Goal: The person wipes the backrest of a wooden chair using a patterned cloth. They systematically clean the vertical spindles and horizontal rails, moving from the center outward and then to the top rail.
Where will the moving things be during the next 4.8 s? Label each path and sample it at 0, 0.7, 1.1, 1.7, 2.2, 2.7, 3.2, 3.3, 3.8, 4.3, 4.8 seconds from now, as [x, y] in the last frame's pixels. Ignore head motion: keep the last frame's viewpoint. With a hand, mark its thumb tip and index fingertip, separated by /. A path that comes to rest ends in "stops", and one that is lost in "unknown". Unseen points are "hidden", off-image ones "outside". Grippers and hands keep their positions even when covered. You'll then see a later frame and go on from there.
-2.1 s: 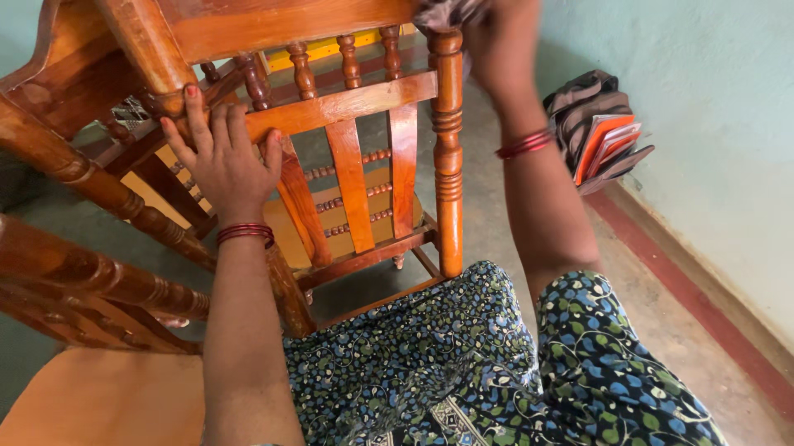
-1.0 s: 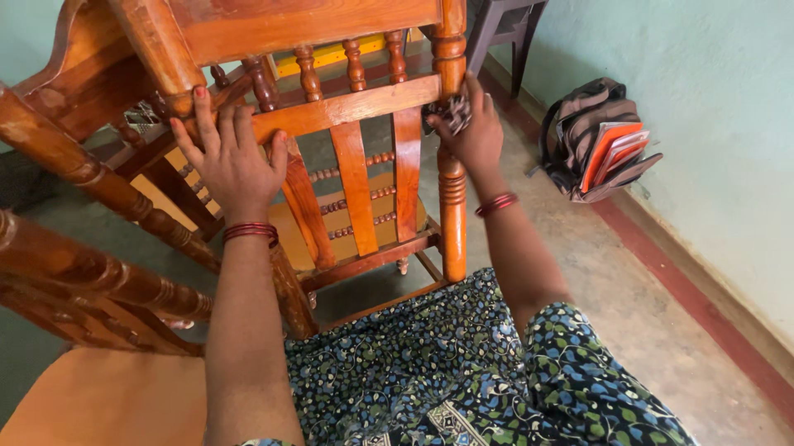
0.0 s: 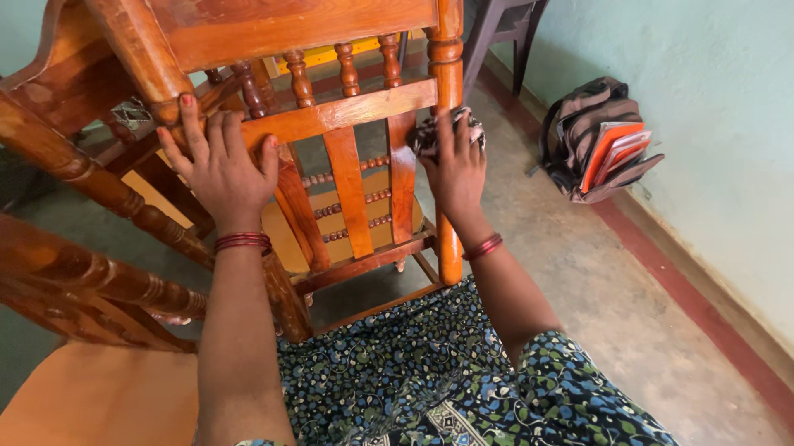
patterned cloth: [447, 133] [441, 138] [444, 216] [431, 139] [447, 152] [444, 213] [439, 144] [439, 144] [470, 216] [450, 176] [449, 179]
right hand: [424, 156]/[447, 109] [428, 154]/[449, 119] [427, 227]/[479, 189] [414, 151]/[464, 114] [437, 153]/[443, 142] [434, 223]/[474, 187] [427, 157]/[474, 117] [427, 156]/[473, 117] [456, 208]/[496, 183] [433, 181]/[450, 164] [436, 180]/[448, 167]

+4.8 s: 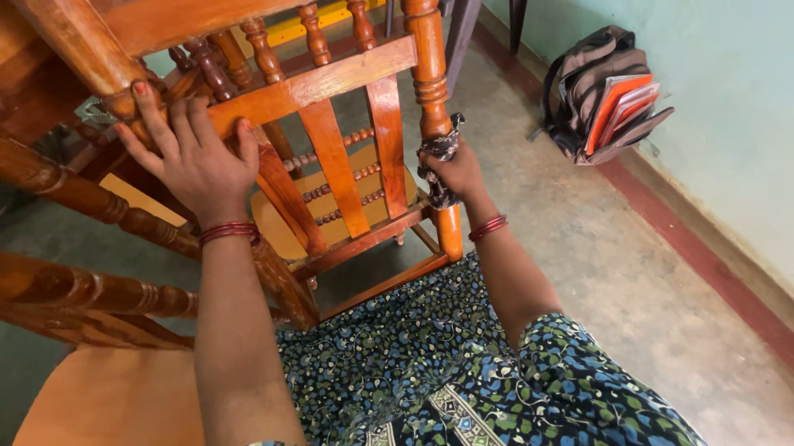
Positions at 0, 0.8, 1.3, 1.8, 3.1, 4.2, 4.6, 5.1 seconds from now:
patterned cloth: [439, 156] [448, 228] [442, 170] [442, 227] [440, 185] [423, 76] [433, 187] [461, 165]
right hand: [424, 158]/[437, 143] [433, 234]/[466, 202] [423, 161]/[437, 136] [432, 233]/[465, 195] [430, 198]/[455, 160] [406, 100]/[437, 40] [429, 207]/[442, 166] [465, 158]/[456, 155]

